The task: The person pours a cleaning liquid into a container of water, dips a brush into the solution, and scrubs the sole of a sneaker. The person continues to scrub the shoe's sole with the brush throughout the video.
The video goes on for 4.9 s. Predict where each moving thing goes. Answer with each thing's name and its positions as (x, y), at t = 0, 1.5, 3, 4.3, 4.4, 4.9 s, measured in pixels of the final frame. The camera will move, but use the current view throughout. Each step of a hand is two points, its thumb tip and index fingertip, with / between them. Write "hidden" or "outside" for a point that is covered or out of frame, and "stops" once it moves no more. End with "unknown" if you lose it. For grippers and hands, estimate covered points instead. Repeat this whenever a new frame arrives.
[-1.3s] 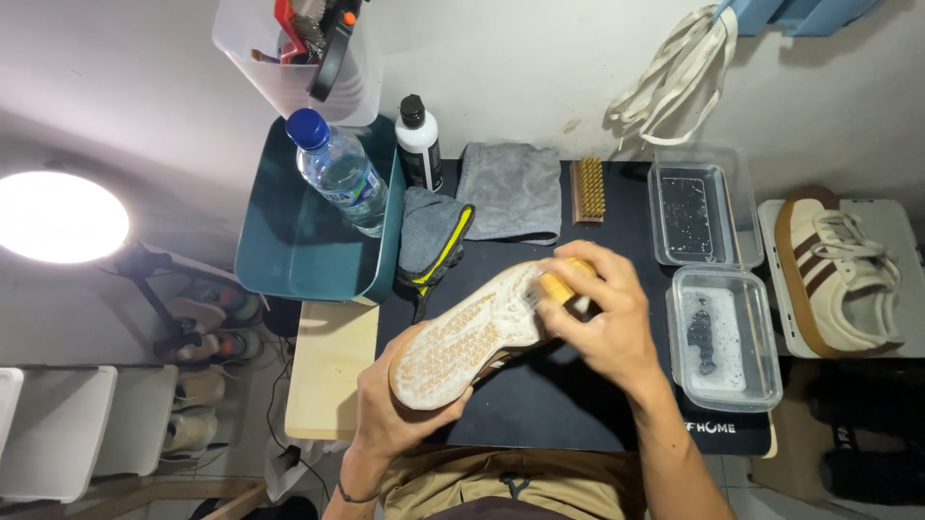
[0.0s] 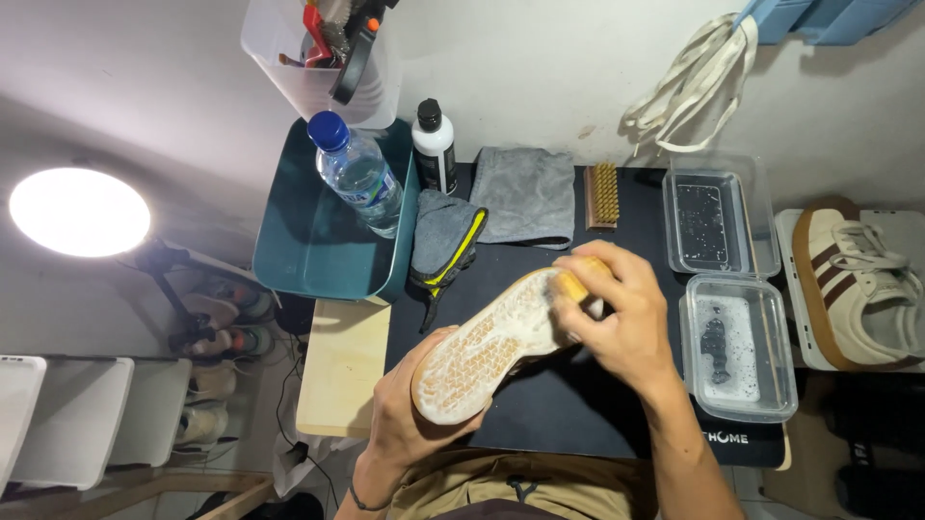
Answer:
yellow wooden scrub brush with dark bristles: (581, 280) (598, 288) (479, 379) (487, 354) (458, 379) (512, 379)
left hand: (490, 407)/(444, 333) (492, 407)/(444, 333) (472, 403)/(447, 349) (477, 401)/(446, 350) (471, 399)/(453, 349) (490, 419)/(443, 347)
right hand: (559, 292)/(558, 268) (574, 298)/(578, 274) (456, 427)/(451, 386) (460, 384)/(457, 342) (424, 424)/(420, 394) (491, 416)/(483, 389)

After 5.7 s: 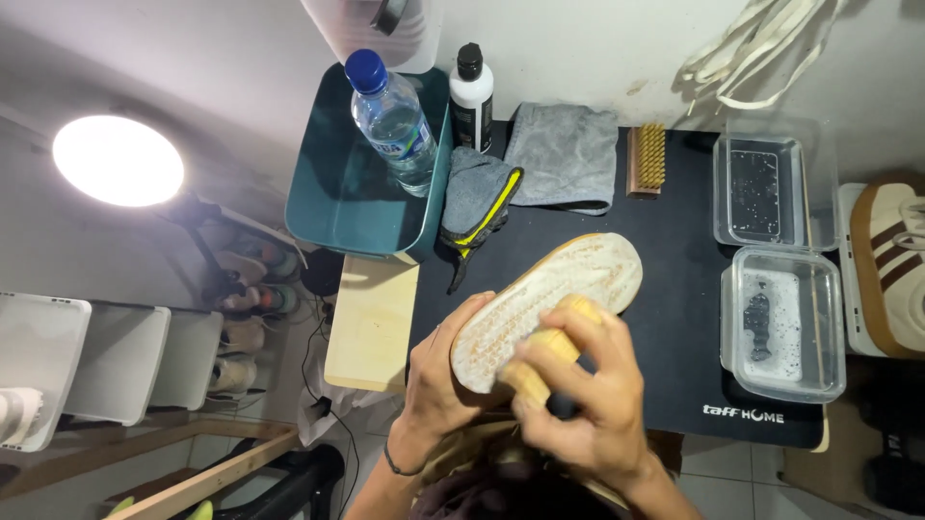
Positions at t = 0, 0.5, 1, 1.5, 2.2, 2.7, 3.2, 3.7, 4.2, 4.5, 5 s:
yellow wooden scrub brush with dark bristles: (551, 352) (572, 289) (498, 354) (566, 287) (580, 288) (610, 251) (601, 259) (549, 306) (511, 388) (600, 283) (509, 340)
left hand: (521, 380)/(477, 298) (527, 384)/(478, 307) (498, 349)/(481, 309) (528, 387)/(478, 311) (532, 386)/(482, 310) (535, 382)/(484, 312) (534, 386)/(483, 308) (529, 382)/(479, 305) (499, 354)/(478, 305) (533, 383)/(482, 305) (515, 357)/(493, 315)
right hand: (521, 389)/(521, 353) (532, 311)/(541, 283) (473, 390)/(467, 370) (534, 313)/(540, 286) (546, 313)/(557, 290) (584, 264)/(590, 238) (572, 273)/(578, 240) (515, 339)/(526, 304) (490, 446)/(478, 408) (563, 305)/(576, 275) (475, 384)/(474, 349)

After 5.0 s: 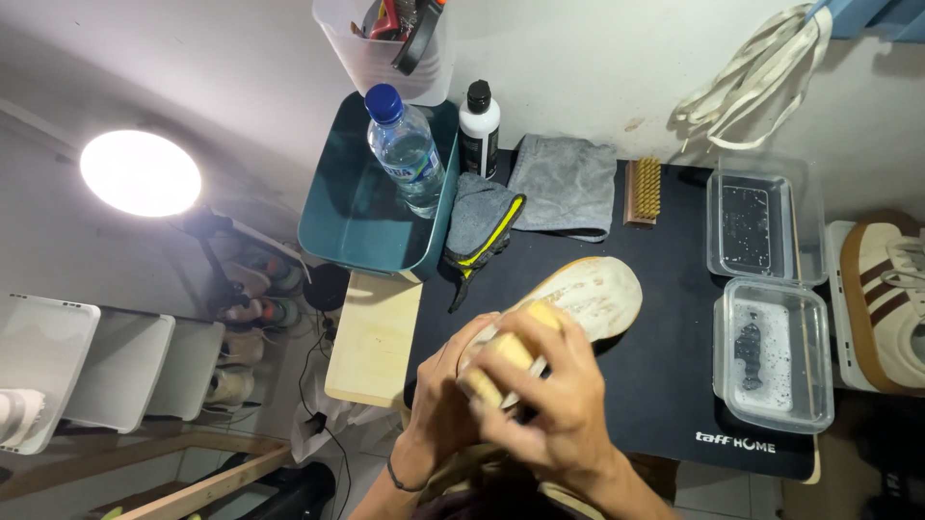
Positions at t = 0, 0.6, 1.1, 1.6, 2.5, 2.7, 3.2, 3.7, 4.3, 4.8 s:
white sneaker with soapy gum sole: (549, 321) (544, 327) (539, 327) (545, 322) (531, 329) (533, 323) (541, 325) (535, 320) stops
yellow wooden scrub brush with dark bristles: (510, 354) (541, 328) (593, 315) (650, 273) (587, 270) (616, 271) (619, 247) (604, 294) (642, 279) (614, 300)
left hand: (514, 373)/(495, 331) (528, 405)/(485, 320) (530, 397)/(488, 321) (532, 395)/(488, 321) (531, 393)/(485, 320) stops
right hand: (476, 395)/(476, 362) (504, 360)/(513, 325) (559, 333)/(567, 308) (623, 275)/(629, 256) (558, 289)/(566, 256) (591, 284)/(594, 258) (594, 258)/(601, 231) (578, 316)/(577, 287) (619, 291)/(622, 263) (590, 322)/(594, 289)

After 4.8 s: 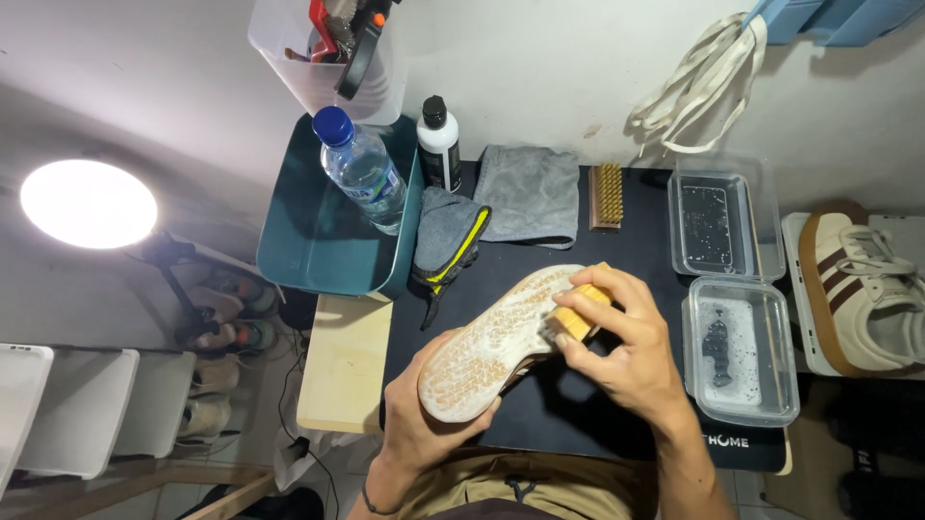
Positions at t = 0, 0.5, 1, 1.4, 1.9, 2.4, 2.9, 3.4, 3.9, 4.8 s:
yellow wooden scrub brush with dark bristles: (581, 309) (545, 277) (507, 333) (496, 322) (428, 414) (527, 335) (474, 396) (512, 315) (533, 348) (548, 288)
left hand: (498, 407)/(453, 335) (501, 406)/(449, 332) (493, 413)/(447, 340) (492, 408)/(444, 340) (460, 391)/(449, 338) (492, 416)/(446, 339) (466, 389)/(449, 341) (498, 422)/(449, 343) (500, 412)/(453, 340) (506, 413)/(457, 342)
right hand: (559, 332)/(560, 299) (521, 295)/(526, 264) (481, 369)/(480, 335) (465, 346)/(466, 314) (409, 474)/(390, 441) (500, 364)/(501, 333) (458, 447)/(443, 412) (477, 342)/(478, 308) (512, 386)/(508, 355) (524, 314)/(522, 282)

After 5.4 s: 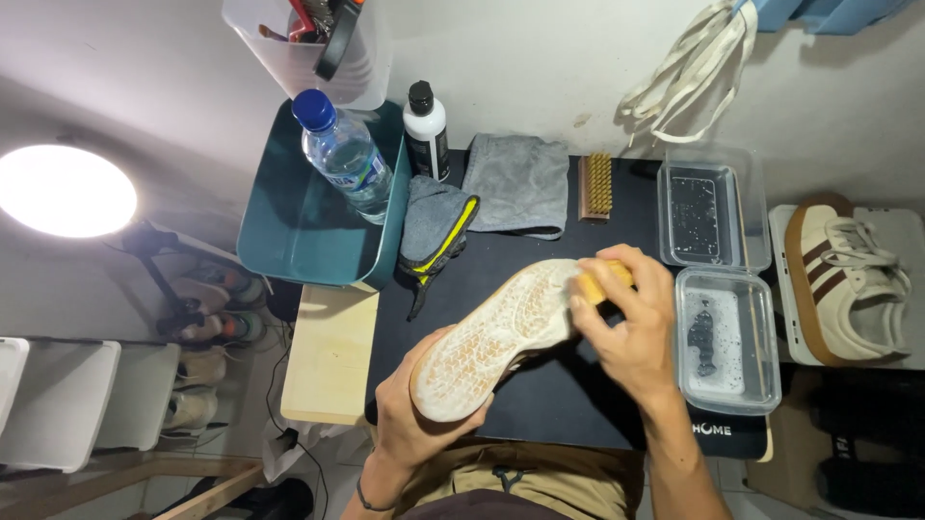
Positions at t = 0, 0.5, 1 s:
yellow wooden scrub brush with dark bristles: (603, 280) (608, 299) (529, 295)
right hand: (578, 295)/(582, 268) (582, 317)/(582, 292) (500, 322)/(501, 286)

